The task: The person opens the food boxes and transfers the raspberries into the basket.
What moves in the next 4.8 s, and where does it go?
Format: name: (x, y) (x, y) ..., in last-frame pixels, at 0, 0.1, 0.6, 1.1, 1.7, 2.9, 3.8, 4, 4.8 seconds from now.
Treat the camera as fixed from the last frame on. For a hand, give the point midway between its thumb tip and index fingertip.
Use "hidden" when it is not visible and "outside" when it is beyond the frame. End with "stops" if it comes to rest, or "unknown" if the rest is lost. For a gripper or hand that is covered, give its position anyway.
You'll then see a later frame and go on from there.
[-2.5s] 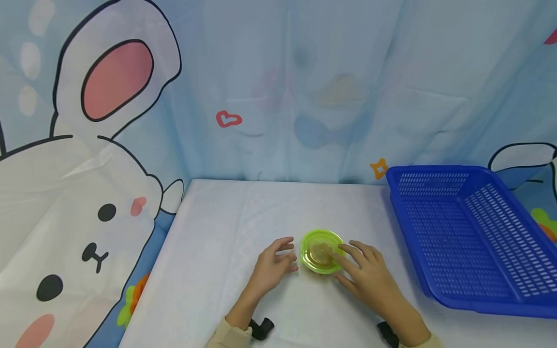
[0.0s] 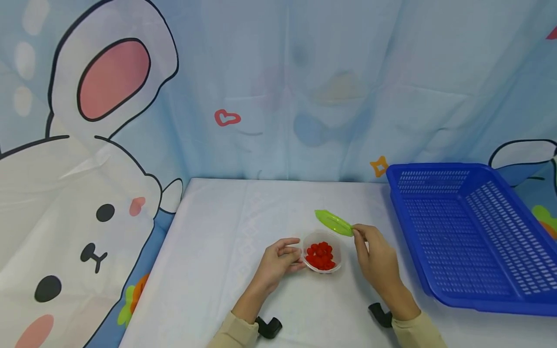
green plastic lid: (334, 222) (335, 218) (329, 208) (322, 213) stops
right hand: (368, 228) (368, 224) (359, 210) (352, 214) (361, 215) (333, 248) (334, 259) (334, 259) (343, 241)

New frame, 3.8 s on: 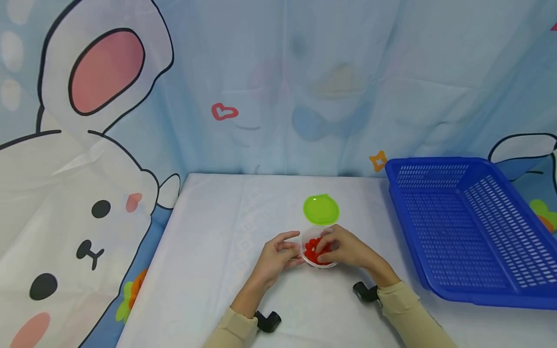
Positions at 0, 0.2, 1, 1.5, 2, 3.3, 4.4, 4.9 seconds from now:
red raspberry: hidden hidden (325, 237) (356, 211) (410, 167) (406, 196) stops
right hand: (332, 253) (332, 253) (341, 236) (373, 209) (423, 167) (419, 175) (355, 204) (333, 233)

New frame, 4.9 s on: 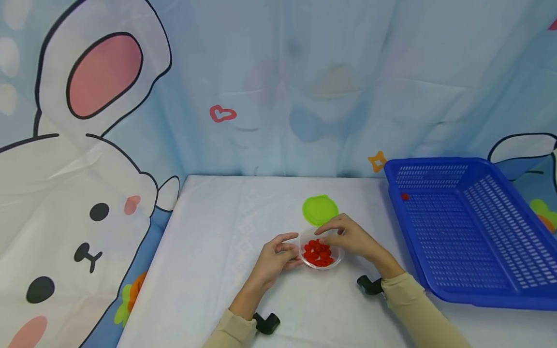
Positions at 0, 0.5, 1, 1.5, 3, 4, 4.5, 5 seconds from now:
red raspberry: hidden hidden hidden (316, 245) (413, 170) (413, 195) stops
right hand: (332, 235) (331, 245) (330, 248) (332, 245) (426, 166) (431, 177) (397, 178) (358, 213)

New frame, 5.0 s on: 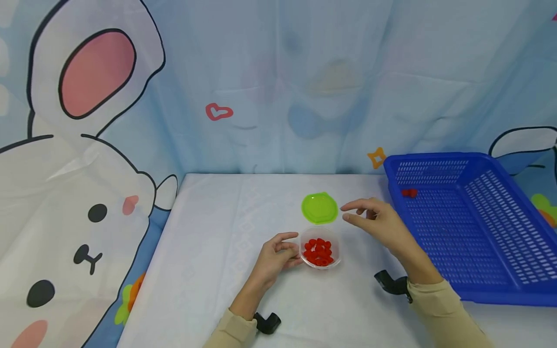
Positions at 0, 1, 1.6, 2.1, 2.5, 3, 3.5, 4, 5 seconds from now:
red raspberry: hidden hidden (323, 252) (321, 246) (333, 230) (398, 181) (418, 180) (419, 192) hidden
right hand: (357, 212) (337, 250) (338, 251) (335, 244) (348, 228) (408, 180) (427, 176) (435, 190) (397, 185)

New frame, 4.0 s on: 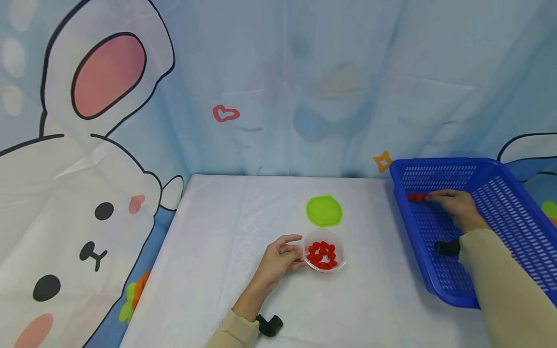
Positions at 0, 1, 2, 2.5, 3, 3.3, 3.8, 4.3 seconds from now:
red raspberry: hidden hidden hidden hidden hidden (326, 260) (324, 254) (331, 237)
right hand: (442, 196) (402, 190) (343, 244) (343, 258) (343, 258) (342, 263) (339, 252) (348, 235)

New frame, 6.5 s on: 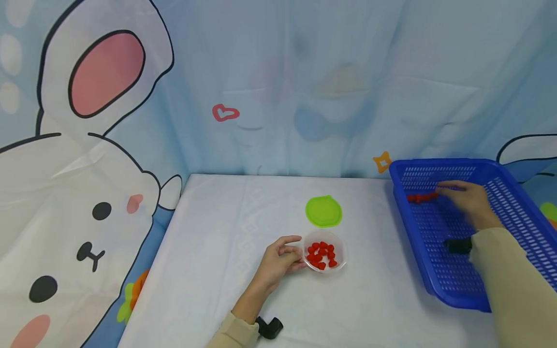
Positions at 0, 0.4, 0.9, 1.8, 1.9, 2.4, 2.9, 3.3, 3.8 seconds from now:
right hand: (451, 185) (437, 174) (387, 200) (338, 238) (336, 240) (333, 253) (333, 255) (333, 254) (334, 249)

